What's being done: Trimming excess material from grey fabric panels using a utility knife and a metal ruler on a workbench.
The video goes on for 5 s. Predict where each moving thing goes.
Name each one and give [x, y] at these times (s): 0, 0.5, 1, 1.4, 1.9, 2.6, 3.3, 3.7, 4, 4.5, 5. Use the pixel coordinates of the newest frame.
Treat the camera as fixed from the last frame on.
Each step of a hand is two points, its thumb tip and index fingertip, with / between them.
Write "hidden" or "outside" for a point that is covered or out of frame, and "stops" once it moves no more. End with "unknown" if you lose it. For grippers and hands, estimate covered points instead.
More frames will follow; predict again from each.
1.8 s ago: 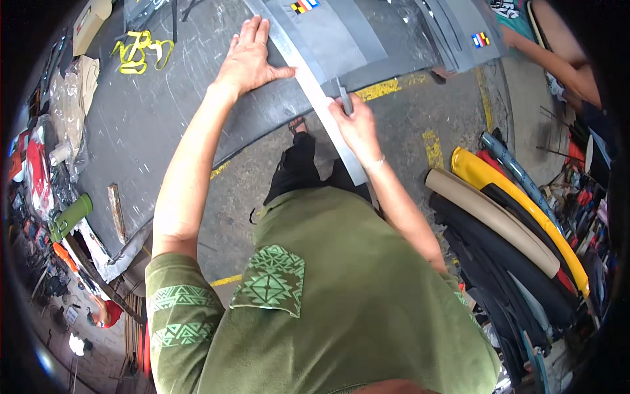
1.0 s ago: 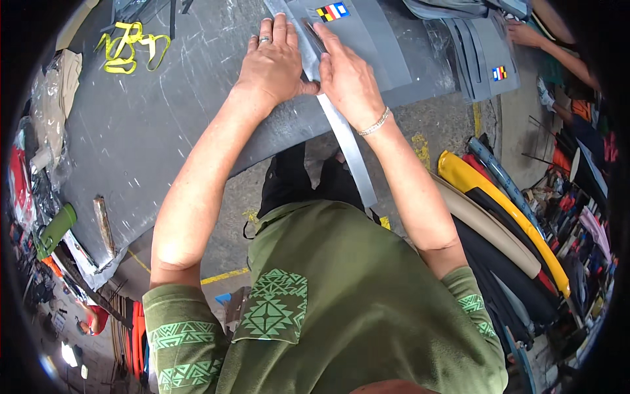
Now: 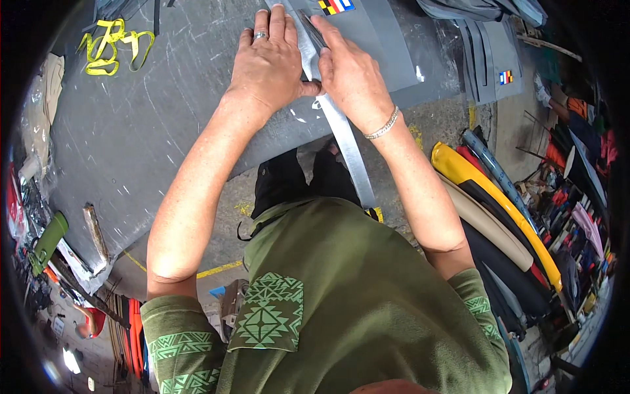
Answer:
long metal ruler: [319, 87] [322, 95] [324, 93] [325, 89] [326, 99] [326, 86] [327, 91] [327, 98] [328, 94] [328, 92] [320, 76]
grey utility knife: [315, 33] [318, 39] [342, 92] [347, 105] [429, 115] [444, 69] [336, 70] [331, 73] [335, 75] [379, 88] [428, 108]
left hand: [318, 87]/[289, 15] [324, 81]/[296, 12] [318, 85]/[286, 16] [305, 85]/[275, 19] [311, 99]/[291, 15] [313, 75]/[284, 1] [313, 81]/[284, 7] [314, 83]/[291, 9] [311, 84]/[287, 12] [313, 80]/[282, 8] [318, 87]/[289, 20]
right hand: [326, 55]/[322, 19] [333, 62]/[330, 27] [354, 112]/[350, 74] [358, 128]/[356, 92] [417, 137]/[436, 107] [508, 48]/[483, 26] outside/[305, 6] outside outside outside [454, 94]/[447, 83]

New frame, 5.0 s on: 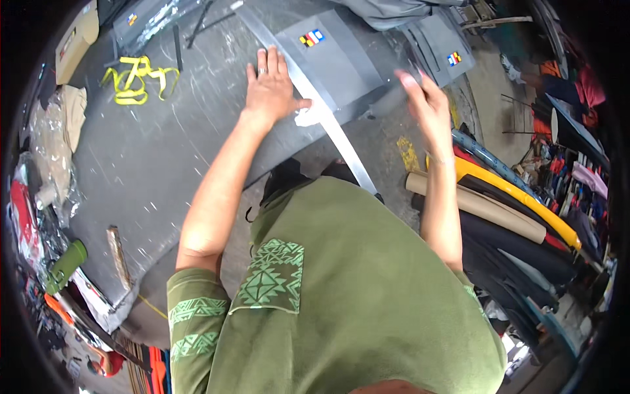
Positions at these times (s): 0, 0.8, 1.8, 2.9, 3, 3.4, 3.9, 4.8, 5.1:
long metal ruler: [311, 96] [300, 94] [381, 97] [303, 108] [301, 108] [305, 111] [347, 102] [304, 103] [302, 109]
grey utility knife: [394, 97] [363, 152] [432, 171] [338, 142] [341, 146] [347, 150] [382, 133] [339, 138] [336, 142]
grey fabric panel with flag patch: [330, 61] [330, 61] [336, 60] [344, 62] stops
left hand: [311, 104]/[281, 54] [293, 99]/[272, 69] [286, 97]/[285, 73] [274, 108]/[260, 85] [273, 108]/[261, 86] [273, 108]/[262, 85] [268, 104]/[257, 83] [294, 94]/[278, 66] [292, 99]/[276, 68]
right hand: [408, 79]/[404, 75] [359, 155]/[367, 152] [424, 167]/[427, 175] [331, 143]/[338, 144] [333, 146]/[339, 147] [337, 149]/[340, 154] [363, 133]/[368, 139] [329, 138]/[337, 137] [325, 141]/[330, 142]

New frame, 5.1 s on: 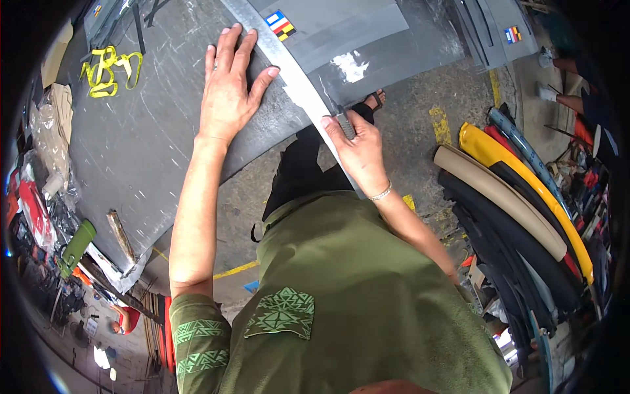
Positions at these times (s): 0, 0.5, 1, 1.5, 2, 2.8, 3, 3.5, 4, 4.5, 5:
left hand: [281, 70]/[257, 32] [268, 65]/[256, 33] [281, 71]/[255, 32] unknown

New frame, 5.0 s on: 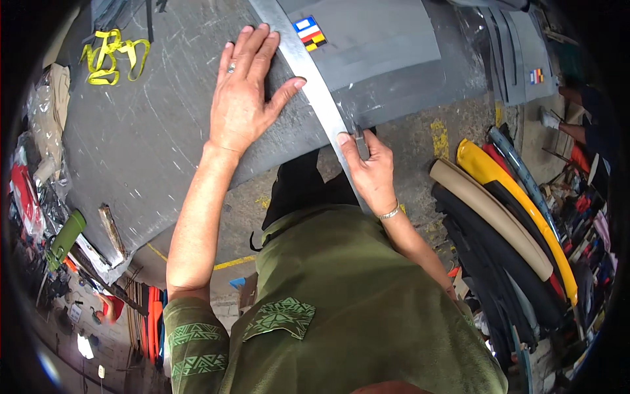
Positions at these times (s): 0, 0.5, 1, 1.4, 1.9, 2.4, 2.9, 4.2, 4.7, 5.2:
long metal ruler: [313, 85] [316, 84] [315, 83] [317, 89] [322, 95] [322, 97] stops
grey utility knife: [360, 142] [362, 142] [362, 142] [360, 141] [360, 141] [358, 117] [344, 105] [343, 105] [348, 108] [448, 120]
left hand: [308, 84]/[280, 35] [309, 84]/[283, 36] [303, 76]/[283, 35] [315, 84]/[287, 30] [317, 78]/[298, 29] unknown
right hand: [342, 137]/[351, 142] [344, 136]/[357, 149] [344, 136]/[355, 144] [342, 137]/[353, 144] [344, 139]/[355, 142] [368, 141]/[371, 103] [356, 133]/[353, 91] [359, 134]/[348, 88] [363, 134]/[350, 89] [473, 181]/[402, 71]

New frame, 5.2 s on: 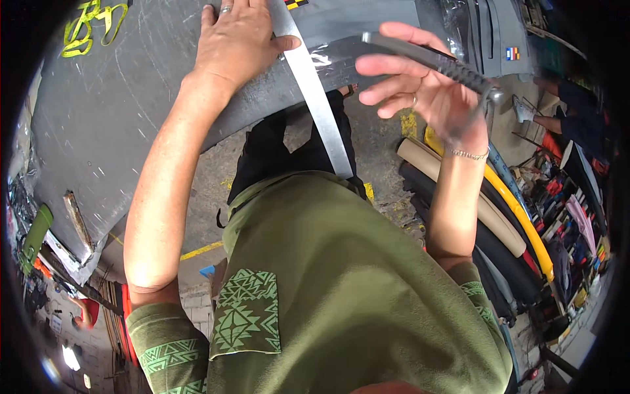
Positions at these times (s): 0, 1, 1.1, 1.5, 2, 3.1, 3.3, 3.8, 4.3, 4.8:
long metal ruler: [298, 59] hidden hidden hidden [298, 58] [299, 57] [295, 58] [299, 57] [330, 46] [372, 26]
grey utility knife: [433, 61] [303, 24] [303, 25] [304, 27] [304, 29] [301, 24] [299, 25] [365, 55] [376, 124] [405, 124]
grey fabric panel with flag patch: [352, 13] [352, 13] [352, 13] [352, 13] [352, 13] [352, 13] [352, 13] [352, 13] [338, 0] outside
right hand: [463, 115]/[385, 21] outside outside outside outside outside outside [328, 60]/[348, 37] [364, 109]/[365, 115] [394, 111]/[390, 117]

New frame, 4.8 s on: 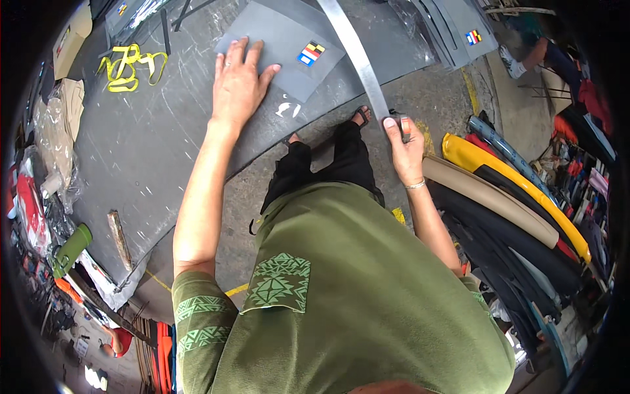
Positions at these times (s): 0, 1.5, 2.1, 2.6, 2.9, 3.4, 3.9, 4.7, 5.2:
long metal ruler: [357, 54] [295, 83] [297, 84] [302, 83] [304, 82] [303, 82] [305, 79] [300, 76] [300, 76]
grey utility knife: [403, 128] [406, 90] [350, 125] [381, 102] [332, 127] [332, 124] [332, 121] [334, 127] [334, 128]
grey fabric panel with flag patch: [282, 47] [336, 52] stops
left hand: [283, 66]/[266, 43] [306, 79]/[276, 44] [296, 78]/[269, 34] [299, 76]/[266, 36] [298, 75]/[263, 36] [295, 73]/[266, 34] [288, 74]/[267, 33] [296, 73]/[265, 37] [297, 73]/[267, 37]
right hand: [390, 119]/[389, 126] [417, 128]/[412, 99] [349, 133]/[353, 122] [359, 103]/[372, 105] [328, 137]/[336, 105] [331, 133]/[336, 102] [331, 130]/[335, 103] [334, 134]/[335, 105] [333, 135]/[335, 104]

